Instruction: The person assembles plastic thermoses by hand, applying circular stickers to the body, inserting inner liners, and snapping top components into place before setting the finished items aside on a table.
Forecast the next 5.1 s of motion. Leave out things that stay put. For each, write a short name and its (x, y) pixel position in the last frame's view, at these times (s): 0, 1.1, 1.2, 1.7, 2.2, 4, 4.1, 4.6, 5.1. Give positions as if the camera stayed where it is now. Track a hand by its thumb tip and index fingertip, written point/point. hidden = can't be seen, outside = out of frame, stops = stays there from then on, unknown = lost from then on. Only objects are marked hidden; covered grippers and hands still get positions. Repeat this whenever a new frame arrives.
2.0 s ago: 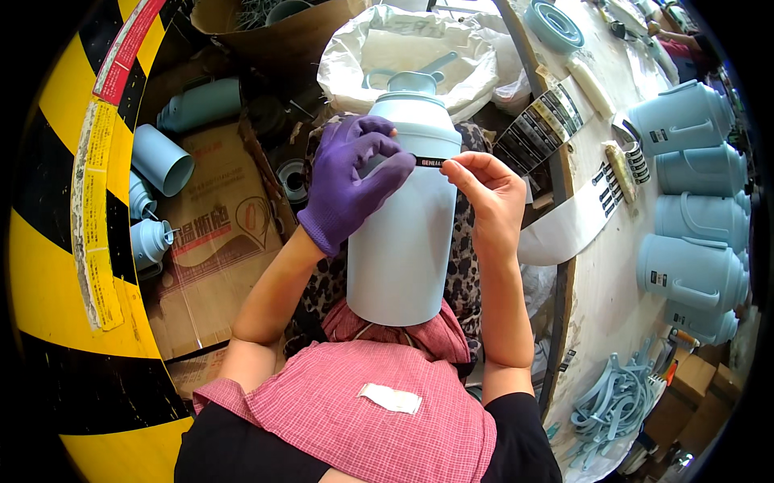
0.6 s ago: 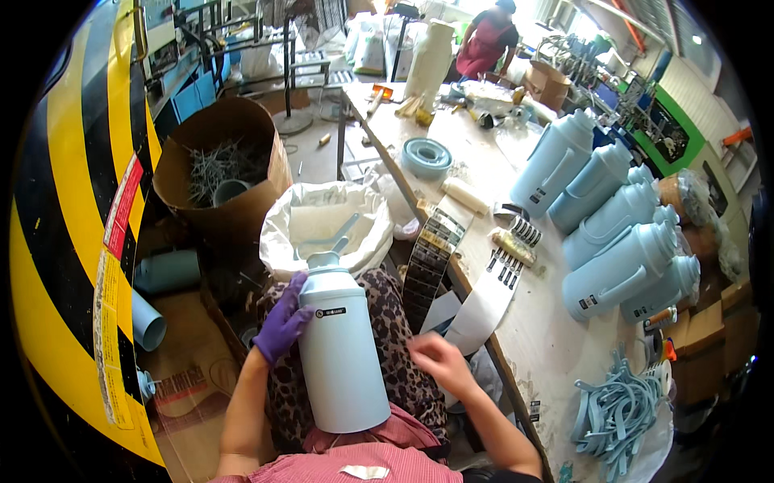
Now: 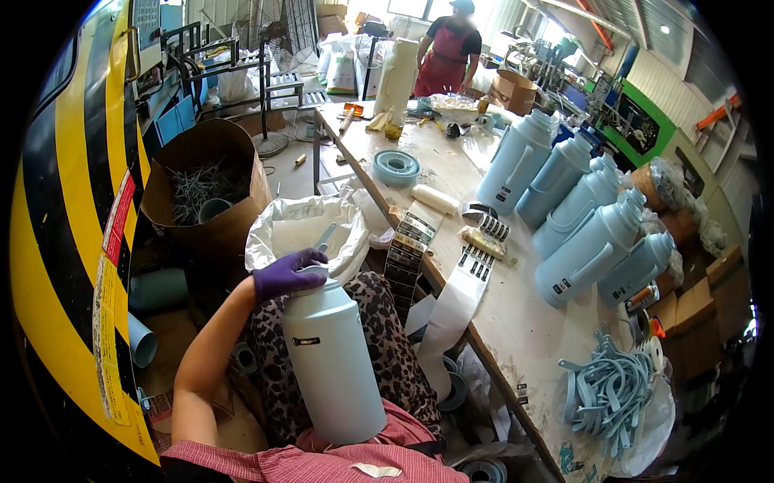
light blue thermos body: (331, 356) (263, 266) (247, 278) (274, 299) (317, 346) (290, 346) (323, 376) (304, 365) (345, 385)
narrow black logo sticker: (307, 342) (209, 331) (199, 345) (221, 367) (248, 396) hidden hidden hidden hidden
round blue thermos base cap: hidden (392, 389) (396, 390) (425, 339) (405, 325) hidden hidden hidden hidden
blue U-shaped carry handle: hidden hidden hidden hidden hidden (639, 335) (542, 217) (343, 221) (317, 276)
left hand: (322, 278)/(328, 261) (184, 319)/(200, 301) (172, 337)/(188, 317) (185, 351)/(198, 335) (208, 360)/(220, 342) (273, 380)/(240, 335) (333, 425)/(309, 385) (321, 398)/(284, 350) (276, 337)/(289, 318)
right hand: outside/(469, 476) (413, 394)/(427, 367) (412, 401)/(412, 384) (444, 367)/(445, 342) (426, 375)/(422, 334) (608, 332)/(617, 327) (511, 294)/(525, 276) (380, 289)/(398, 248) (362, 307)/(365, 270)

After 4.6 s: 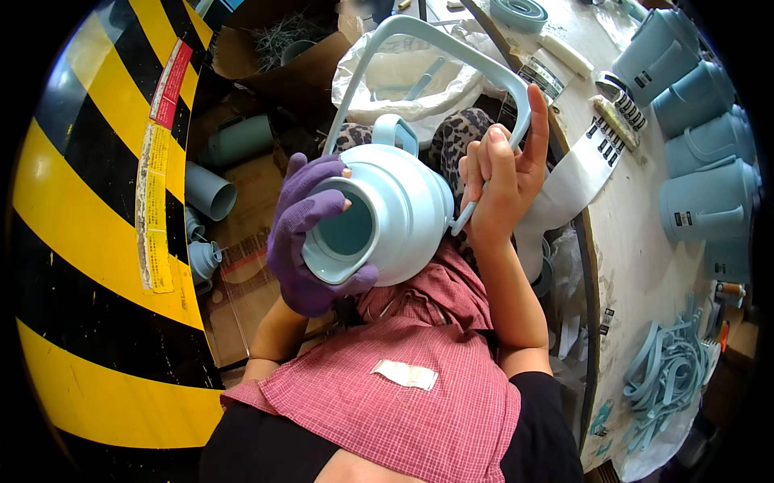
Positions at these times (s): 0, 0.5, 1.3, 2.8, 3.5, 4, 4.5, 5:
light blue thermos body: (381, 217) (404, 243) (431, 265) (707, 267) (713, 258) stops
blue U-shaped carry handle: (450, 43) (410, 108) (421, 128) (712, 239) (720, 236) stops
left hand: (383, 270)/(342, 200) (342, 181)/(365, 157) (372, 213)/(382, 192) (402, 231)/(401, 230) (271, 191)/(270, 175) (369, 311)/(372, 304) (259, 188)/(243, 197) (205, 238)/(195, 236)
right hand: (495, 135)/(525, 87) (466, 154)/(476, 108) (485, 184)/(499, 137) (691, 306)/(694, 312) (442, 188)/(443, 169) (445, 187)/(436, 175) (458, 140)/(449, 130) (474, 145)/(467, 139)

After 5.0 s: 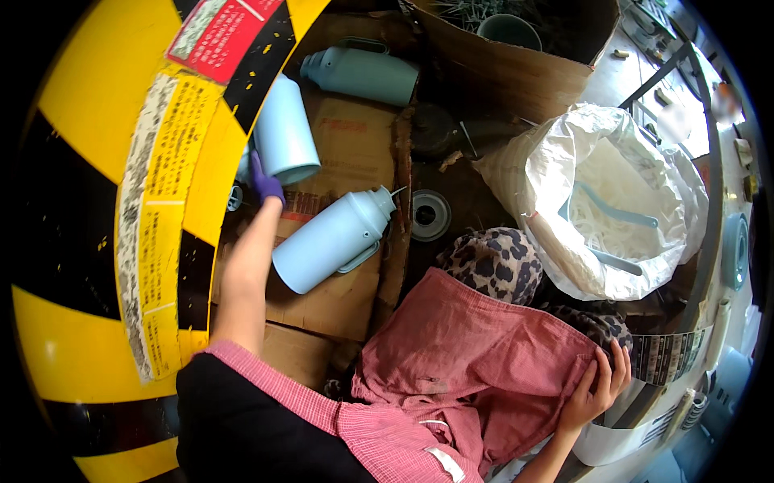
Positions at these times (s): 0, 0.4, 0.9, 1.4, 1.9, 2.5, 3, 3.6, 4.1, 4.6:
light blue thermos body: (285, 130) (391, 224) outside outside hidden outside (535, 471) outside outside (518, 461)
thin blue plastic sprue: hidden (453, 53) (489, 172) outside hidden hidden hidden hidden hidden hidden
white sealing ring: hidden hidden hidden hidden hidden hidden hidden (673, 315) (502, 481) hidden
left hand: (264, 160)/(255, 149) (325, 274)/(333, 258) (427, 349)/(442, 334) outside/(602, 427) unknown
right hand: (598, 362)/(600, 351) (636, 380)/(656, 365) outside/(624, 465) outside unknown

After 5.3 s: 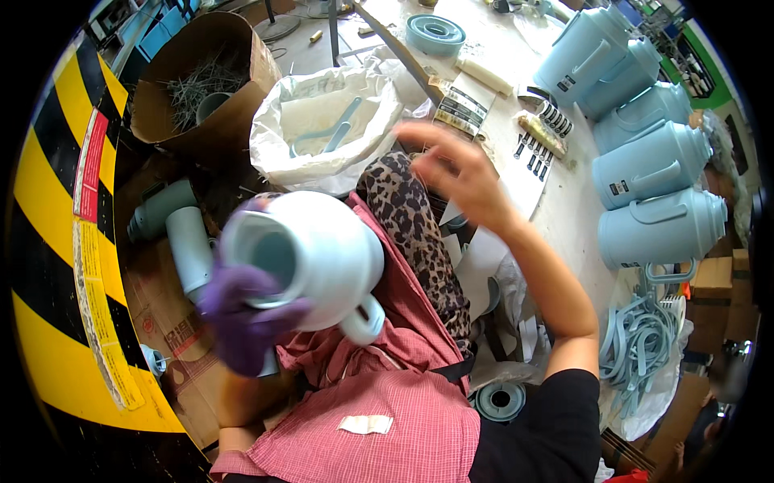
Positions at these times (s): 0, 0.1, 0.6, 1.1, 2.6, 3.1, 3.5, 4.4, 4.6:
light blue thermos body: (308, 260) (288, 241) (339, 239) (345, 237) (353, 235) (345, 251) (337, 260) (349, 249) (349, 249)
rectangular black product label: hidden hidden hidden (497, 121) (374, 301) hidden hidden hidden hidden
left hand: (301, 292)/(274, 271) (206, 241)/(224, 205) (312, 130)/(311, 138) (295, 242)/(295, 223) (273, 197)/(271, 174) (288, 160)/(296, 156) (308, 149)/(298, 146) (276, 161)/(277, 146) (264, 235)/(264, 220)
right hand: (424, 164)/(413, 139) (472, 124)/(482, 106) (484, 114)/(500, 96) (495, 114)/(498, 111) (533, 186)/(533, 176) (539, 157)/(542, 150) (536, 158)/(540, 148) (540, 159)/(543, 154) (537, 178)/(540, 174)

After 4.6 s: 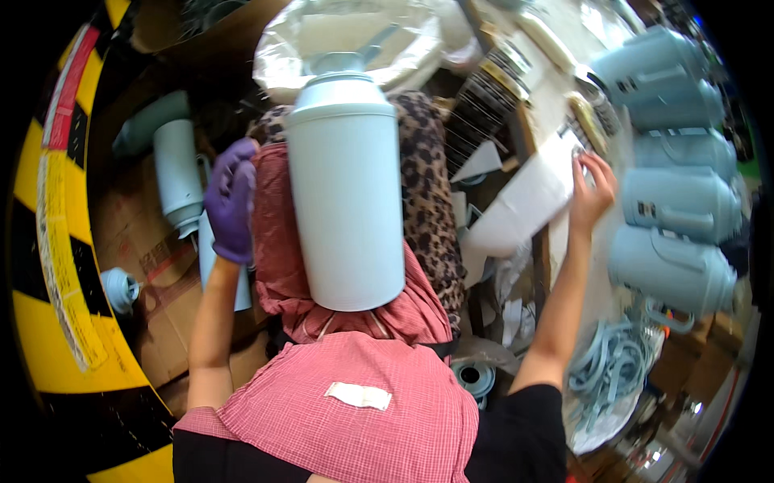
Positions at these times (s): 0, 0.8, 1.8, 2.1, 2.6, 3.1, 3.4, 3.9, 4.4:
light blue thermos body: (347, 193) (350, 191) (321, 205) (262, 250) (250, 249) (302, 207) (277, 194) (274, 160) (323, 186)
narrow black logo sticker: (577, 155) (364, 132) (284, 164) hidden hidden hidden hidden (153, 242) (232, 271)
round blue thermos base cap: hidden hidden hidden hidden hidden (468, 372) (470, 382) (434, 324) (491, 295)
left hand: (248, 164)/(251, 146) (344, 128)/(329, 127) (255, 79)/(262, 57) (118, 221)/(157, 162) (98, 235)/(136, 143) (174, 175)/(205, 103) (151, 168)/(163, 125) (177, 209)/(177, 185) (194, 226)/(201, 206)
right hand: (571, 163)/(576, 160) (377, 132)/(380, 129) (346, 174)/(340, 135) (373, 193)/(371, 172) (518, 214)/(522, 201) (480, 378)/(496, 373) (502, 379)/(502, 370) (436, 357)/(439, 323) (522, 335)/(510, 306)

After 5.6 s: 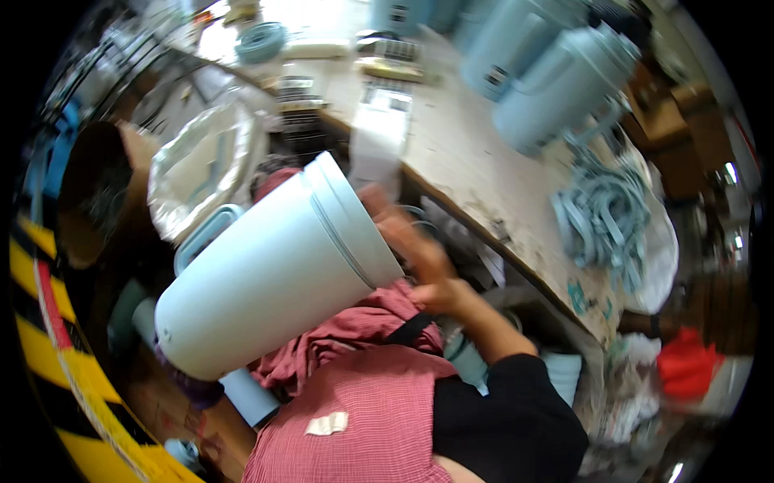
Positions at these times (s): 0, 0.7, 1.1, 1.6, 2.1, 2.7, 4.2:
light blue thermos body: (269, 275) (244, 297) (232, 326) (275, 327) (348, 317) (394, 282) (543, 44)
blue U-shaped carry handle: hidden (565, 203) (642, 76) (185, 156) (192, 211) (215, 228) hidden
left hand: (168, 349)/(150, 325) (132, 343)/(128, 237) (239, 398)/(169, 364) (283, 388)/(183, 353) (184, 327)/(181, 307) (215, 326)/(218, 293) (193, 343)/(192, 340)
right hand: (408, 273)/(391, 198) (578, 183)/(577, 172) (571, 160)/(609, 153) (272, 204)/(280, 134) (293, 226)/(292, 161) (312, 232)/(298, 185) (463, 61)/(489, 54)

